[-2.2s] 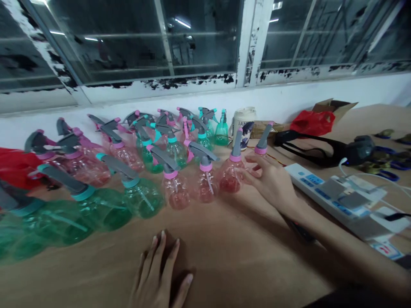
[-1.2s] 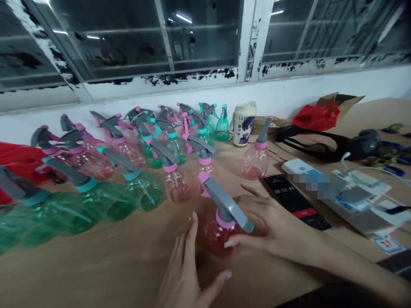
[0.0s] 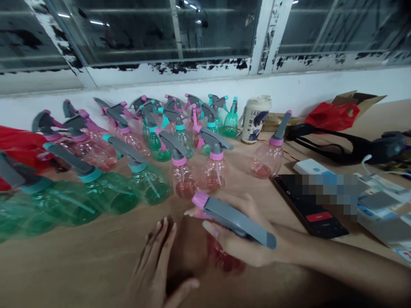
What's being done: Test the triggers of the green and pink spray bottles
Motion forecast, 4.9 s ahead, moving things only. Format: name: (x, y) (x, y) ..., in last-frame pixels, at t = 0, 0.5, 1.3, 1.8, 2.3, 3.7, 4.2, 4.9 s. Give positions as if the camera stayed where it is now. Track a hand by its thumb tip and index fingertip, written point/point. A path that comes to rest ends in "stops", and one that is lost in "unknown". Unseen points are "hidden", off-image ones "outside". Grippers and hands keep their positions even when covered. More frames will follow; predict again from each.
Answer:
pink spray bottle with grey head: (226, 240) (213, 227) (209, 229) (208, 227) (209, 227) (212, 224) stops
left hand: (190, 272)/(174, 228) (175, 265)/(166, 231) stops
right hand: (210, 229)/(197, 225) (194, 221)/(195, 216) (193, 221)/(198, 221) (196, 222)/(196, 215) (195, 221)/(201, 222) (193, 226)/(196, 210) (193, 216)/(194, 211) (194, 219)/(198, 215)

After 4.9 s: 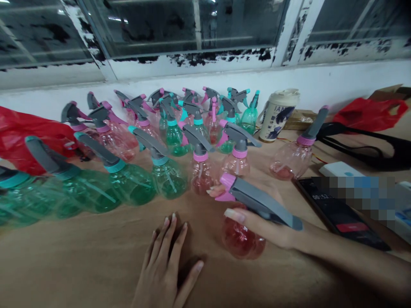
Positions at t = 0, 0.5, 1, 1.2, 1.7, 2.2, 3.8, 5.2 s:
pink spray bottle with grey head: (245, 223) (245, 223) (246, 223) (248, 224) (247, 222) (246, 222) (262, 217) (269, 165)
right hand: (225, 216)/(226, 212) (224, 215)/(230, 217) (229, 225)/(219, 211) (228, 214)/(234, 218) (229, 213)/(228, 212) (227, 210)/(234, 215) (267, 218)/(267, 194) (310, 155)/(306, 156)

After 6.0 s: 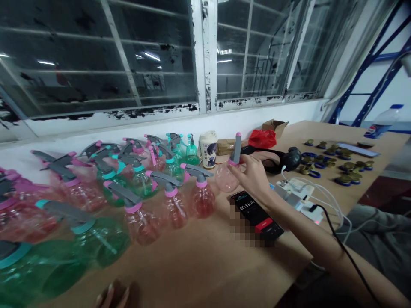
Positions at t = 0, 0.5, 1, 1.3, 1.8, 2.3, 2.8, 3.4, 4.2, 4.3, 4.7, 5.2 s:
pink spray bottle with grey head: (229, 171) (195, 279) outside outside outside outside outside outside outside outside outside outside
right hand: (228, 165)/(231, 164) (195, 278)/(198, 265) outside outside outside outside outside outside outside outside outside outside

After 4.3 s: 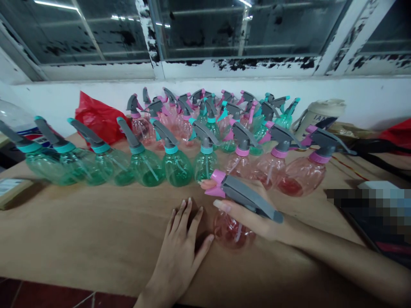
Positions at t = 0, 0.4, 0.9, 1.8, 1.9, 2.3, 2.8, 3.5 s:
right hand: (217, 207)/(215, 208) (217, 207)/(210, 205) (216, 210)/(204, 193) (217, 208)/(210, 203) (218, 206)/(209, 201) (218, 207)/(208, 200) (220, 208)/(216, 206) (218, 208)/(206, 194)

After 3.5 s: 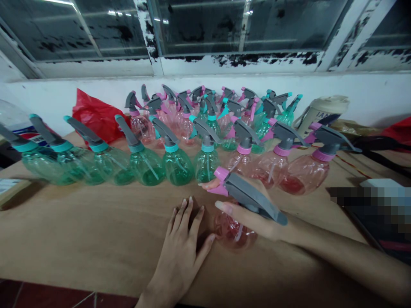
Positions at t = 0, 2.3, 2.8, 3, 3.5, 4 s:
pink spray bottle with grey head: (238, 216) outside (364, 153) (362, 156) (359, 160) (357, 161)
left hand: (209, 234)/(203, 209) (203, 231)/(205, 207) (201, 228)/(203, 203) (202, 230)/(201, 203) (204, 229)/(205, 204) (205, 230)/(206, 205)
right hand: (220, 208)/(207, 194) outside (354, 138)/(345, 143) unknown

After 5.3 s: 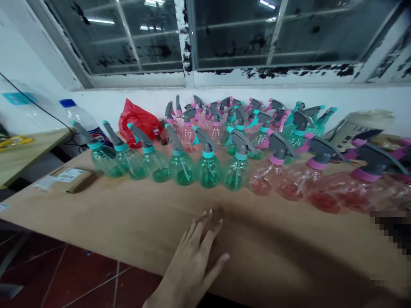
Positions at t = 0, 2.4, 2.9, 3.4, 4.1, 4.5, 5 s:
green spray bottle with grey head: (103, 156) (103, 156) (107, 160) (144, 176) (245, 218) (260, 218) (266, 214)
left hand: (222, 254)/(222, 221) (100, 182)/(99, 175) (119, 166)/(105, 154) unknown

